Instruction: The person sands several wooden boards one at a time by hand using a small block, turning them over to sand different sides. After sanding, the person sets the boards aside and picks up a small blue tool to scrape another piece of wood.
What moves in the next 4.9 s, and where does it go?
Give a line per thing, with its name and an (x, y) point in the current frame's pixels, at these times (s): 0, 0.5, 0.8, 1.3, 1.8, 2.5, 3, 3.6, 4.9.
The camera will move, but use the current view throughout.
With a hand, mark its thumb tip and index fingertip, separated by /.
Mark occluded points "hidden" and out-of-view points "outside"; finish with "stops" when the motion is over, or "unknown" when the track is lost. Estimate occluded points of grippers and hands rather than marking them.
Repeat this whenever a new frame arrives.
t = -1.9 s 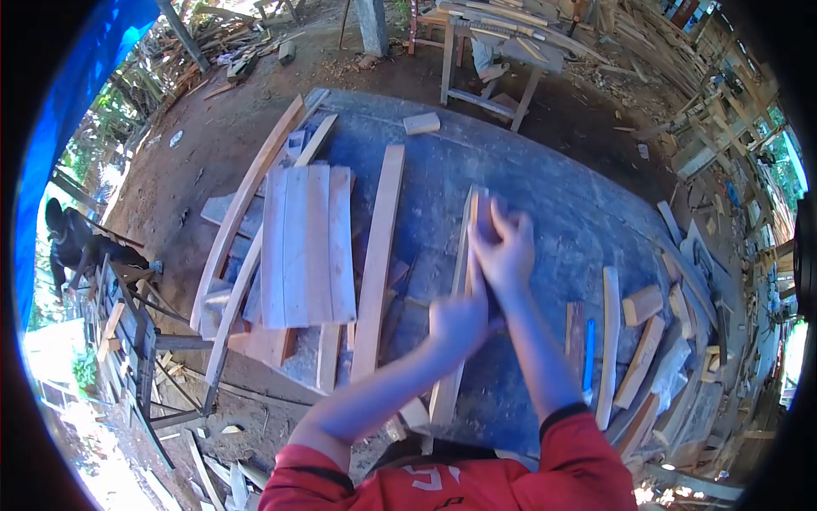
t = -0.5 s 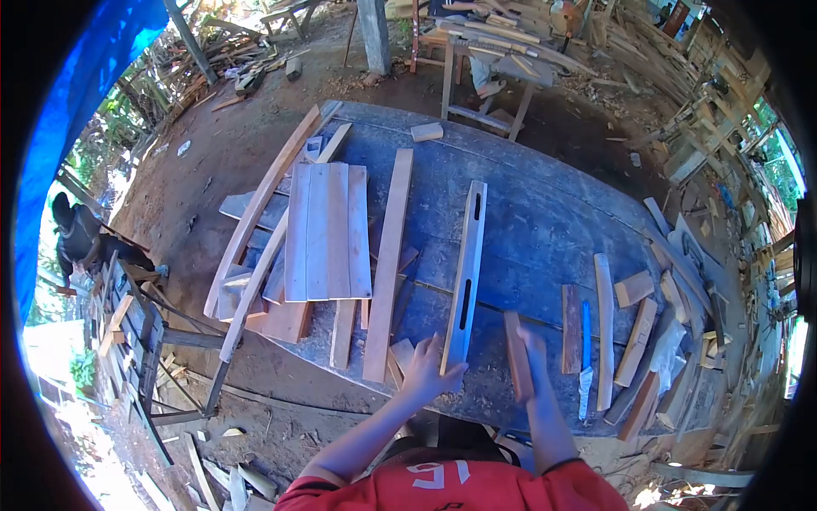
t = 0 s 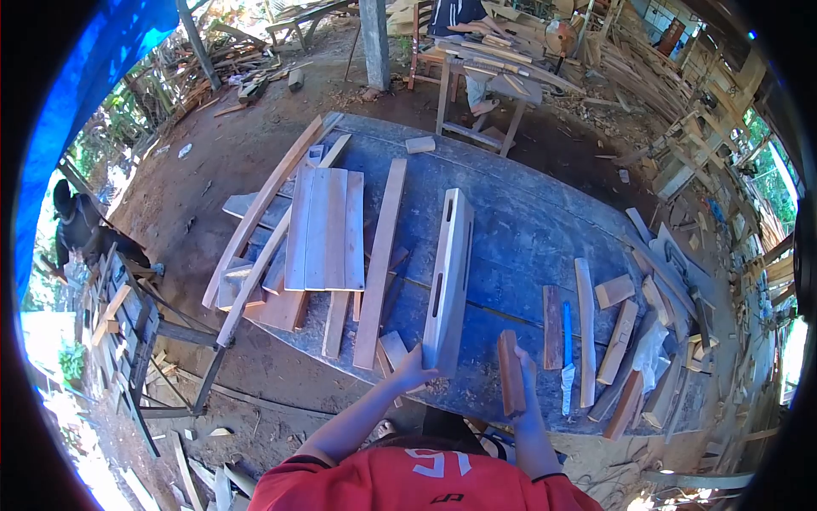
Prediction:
reddish-brown sanding block: (511, 373) (494, 364) (492, 373) (490, 373) (473, 319) (472, 253) (456, 344) (463, 163) (465, 167)
wide slotted wooden board: (449, 281) (467, 297) (466, 286) (466, 282) (466, 271) stops
left hand: (438, 375)/(421, 344) (441, 378)/(438, 367) (442, 356)/(435, 354) (448, 355)/(436, 338) (484, 369)/(464, 330) (490, 300)/(466, 259) (463, 394)/(446, 356) (474, 193)/(455, 158) (481, 207)/(456, 168)
right hand: (516, 350)/(506, 354) (497, 341)/(496, 329) (492, 351)/(492, 341) (493, 348)/(496, 337) (463, 304)/(478, 287) (464, 239)/(478, 223) (446, 333)/(462, 315) (455, 148)/(467, 140) (455, 151)/(469, 137)

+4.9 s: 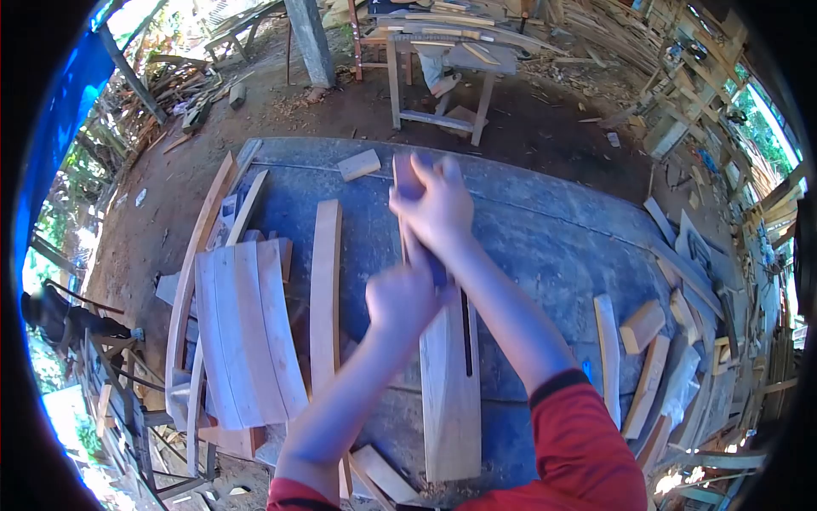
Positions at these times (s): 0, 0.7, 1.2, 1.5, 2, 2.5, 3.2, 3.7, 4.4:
reddish-brown sanding block: (417, 224) (450, 427) (449, 208) (461, 441) (465, 357) (474, 276) (463, 382) (453, 264) (449, 414)
left hand: (455, 289)/(402, 229) (472, 474)/(437, 439) (469, 269)/(434, 209) (480, 484)/(454, 452) (489, 410)/(455, 367) (503, 336)/(461, 281) (482, 433)/(452, 387) (483, 319)/(437, 262) (471, 462)/(436, 422)
right hand: (395, 196)/(417, 162) (434, 416)/(448, 391) (431, 181)/(450, 153) (449, 433)/(469, 408) (453, 337)/(467, 311) (455, 248)/(475, 217) (449, 362)/(466, 336) (434, 236)/(449, 206) (432, 398)/(448, 373)

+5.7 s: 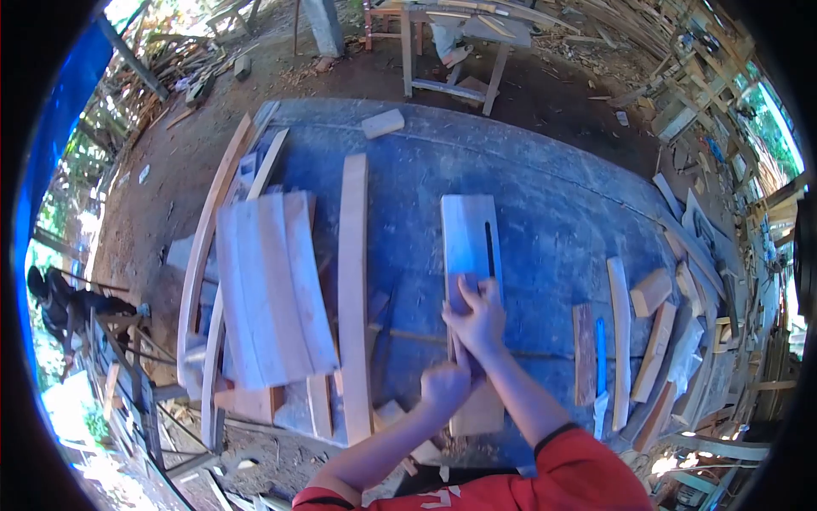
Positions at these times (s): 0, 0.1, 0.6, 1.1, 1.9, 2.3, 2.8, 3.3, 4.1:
reddish-brown sanding block: (463, 327) (453, 247) (473, 304) (466, 417) (492, 298) (483, 419) (471, 143) (498, 415) (480, 138)
left hand: (480, 377)/(451, 335) (472, 292)/(444, 250) (497, 357)/(462, 308) (486, 456)/(456, 428) (521, 356)/(478, 307) (500, 461)/(472, 429) (491, 183)/(458, 142) (516, 460)/(487, 422) (507, 177)/(472, 143)
right hand: (445, 307)/(459, 280) (437, 223)/(447, 201) (454, 278)/(473, 247) (454, 405)/(469, 381) (474, 280)/(488, 244) (469, 410)/(484, 386) (457, 130)/(470, 112) (486, 404)/(503, 376) (466, 119)/(480, 99)

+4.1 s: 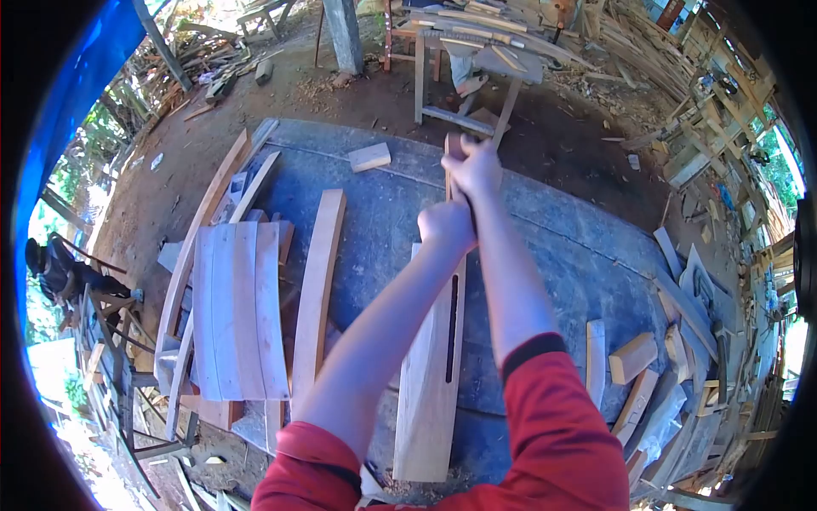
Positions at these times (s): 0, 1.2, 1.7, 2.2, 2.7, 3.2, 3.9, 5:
reddish-brown sanding block: (457, 185) (431, 187) (393, 482) (401, 402) (406, 213) outside (444, 443) (439, 463)
left hand: (479, 232)/(446, 191) (446, 223)/(420, 182) (428, 501)/(398, 461) (428, 444)/(400, 399) (443, 279)/(404, 213) outside/(389, 489) (443, 468)/(411, 424) (445, 465)/(412, 423)
right hand: (445, 163)/(464, 141) (420, 168)/(436, 152) (392, 442)/(414, 419) (398, 374)/(415, 349) (398, 180)/(425, 150) (389, 474)/(420, 457) (456, 429)/(492, 394) (551, 479)/(562, 471)

